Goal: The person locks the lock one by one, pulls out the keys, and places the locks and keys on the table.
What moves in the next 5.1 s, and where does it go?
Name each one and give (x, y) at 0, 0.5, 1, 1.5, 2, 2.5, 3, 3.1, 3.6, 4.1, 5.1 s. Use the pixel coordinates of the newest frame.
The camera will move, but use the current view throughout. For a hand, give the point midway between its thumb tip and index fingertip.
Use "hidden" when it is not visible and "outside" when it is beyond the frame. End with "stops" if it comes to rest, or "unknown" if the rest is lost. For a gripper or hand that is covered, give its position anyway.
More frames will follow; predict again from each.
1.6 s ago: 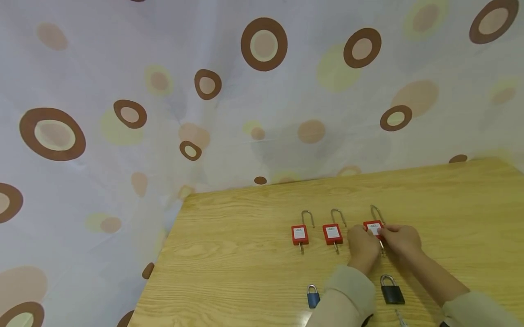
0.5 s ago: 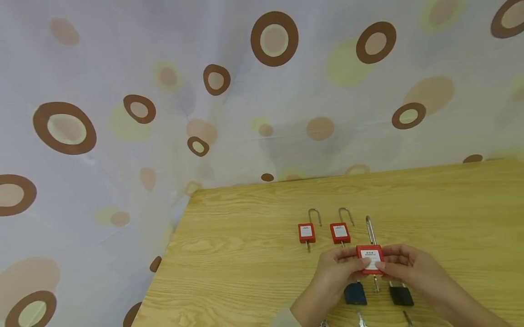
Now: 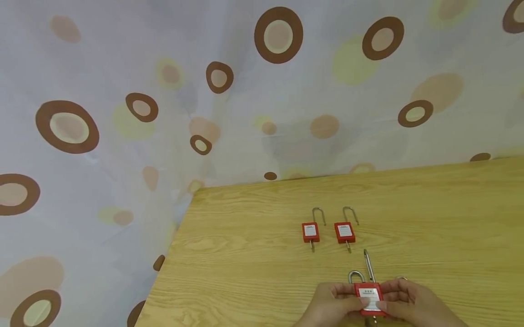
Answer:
red padlock with white label: (369, 298) (370, 300) (381, 310) (382, 311) (381, 309) (378, 308) (377, 304) (377, 302) (372, 287) (361, 269) (363, 269)
silver keys on a ring: (373, 321) (371, 323) hidden hidden hidden hidden (373, 325) (371, 325) (370, 316) (367, 301) (368, 295)
left hand: (370, 290) (370, 289) (379, 298) (379, 300) (379, 297) (376, 293) (375, 289) (374, 288) (369, 274) (359, 256) (361, 256)
right hand: (379, 288) (379, 285) (376, 253) (377, 255) (379, 254) (380, 256) (378, 263) (377, 263) (383, 252) (369, 288) (372, 288)

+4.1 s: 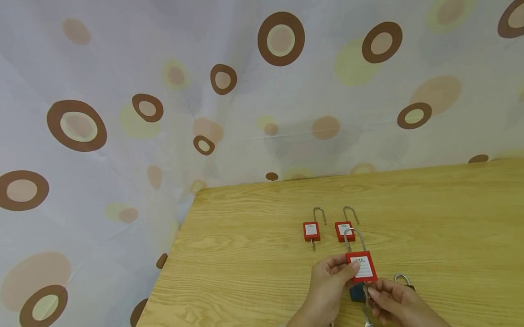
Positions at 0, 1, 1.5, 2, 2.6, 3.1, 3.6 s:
red padlock with white label: (361, 266) (363, 266) (368, 269) (323, 231) (329, 242) (346, 246) (357, 247)
silver keys on a ring: (367, 297) (367, 292) (371, 294) (376, 290) (398, 251) (395, 253) (393, 251)
left hand: (359, 254) (361, 253) (365, 256) (321, 223) (328, 232) (345, 237) (358, 236)
right hand: (369, 284) (372, 285) (377, 291) (381, 290) (405, 252) (402, 254) (396, 236)

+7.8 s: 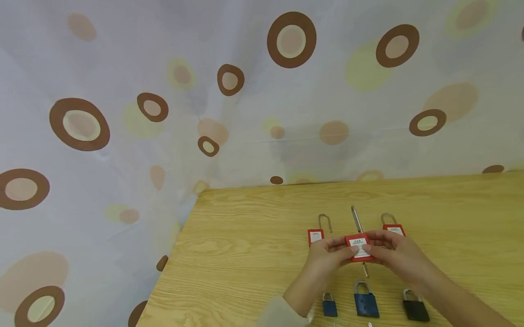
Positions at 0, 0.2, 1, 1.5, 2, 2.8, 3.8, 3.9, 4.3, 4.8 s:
red padlock with white label: (359, 247) (361, 267) (368, 306) (372, 311) (370, 311) (357, 283) (348, 269) (348, 269) (349, 273) (299, 230)
silver keys on a ring: (365, 270) (368, 290) hidden hidden hidden (363, 311) (356, 294) (356, 294) (356, 298) (349, 315)
left hand: (356, 239) (360, 257) (367, 290) (371, 294) (370, 294) (356, 269) (347, 256) (347, 256) (348, 258) (304, 223)
right hand: (367, 237) (369, 253) (368, 258) (361, 254) (363, 257) (364, 261) (360, 292) (359, 292) (360, 296) (358, 317)

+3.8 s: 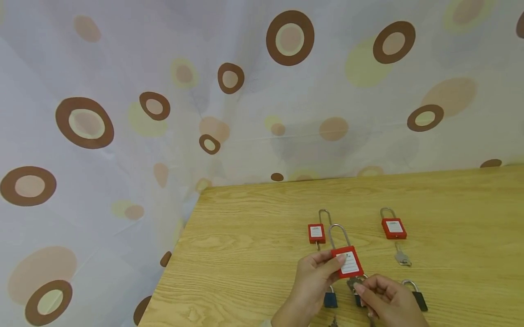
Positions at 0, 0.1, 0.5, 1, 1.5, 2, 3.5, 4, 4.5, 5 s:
red padlock with white label: (347, 262) (347, 262) (348, 265) (299, 224) (313, 243) (317, 245) (348, 256) (352, 223) (353, 229) (353, 230)
silver keys on a ring: (355, 286) (355, 286) (355, 290) (349, 307) (358, 255) (358, 256) hidden (355, 256) stops
left hand: (346, 249) (346, 249) (347, 251) (304, 218) (313, 233) (318, 235) (348, 242) (356, 220) unknown
right hand: (359, 283) (359, 284) (360, 288) (357, 308) (363, 259) (365, 260) (359, 247) (362, 222) (363, 227) (364, 223)

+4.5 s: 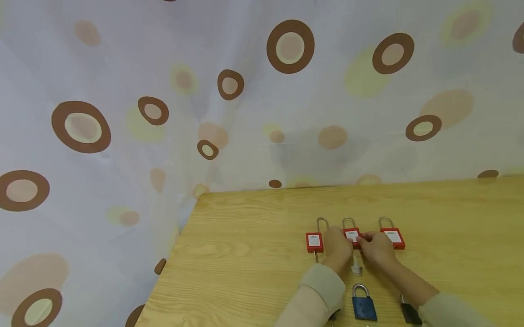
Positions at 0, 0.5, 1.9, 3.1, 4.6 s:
red padlock with white label: (314, 242) (314, 242) (312, 237) (344, 296) (352, 308)
silver keys on a ring: (316, 257) (316, 257) hidden (346, 323) outside
right hand: (361, 235) (363, 231) (321, 238) (358, 258) (353, 255)

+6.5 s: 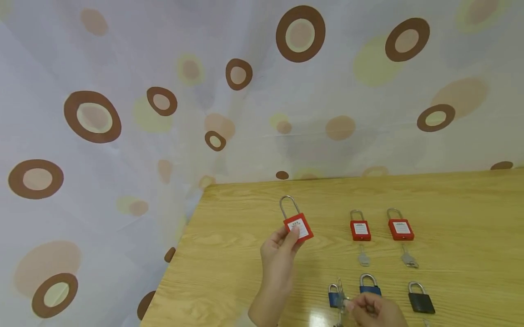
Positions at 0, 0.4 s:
red padlock with white label: (299, 228) (308, 246)
left hand: (303, 224) (310, 237)

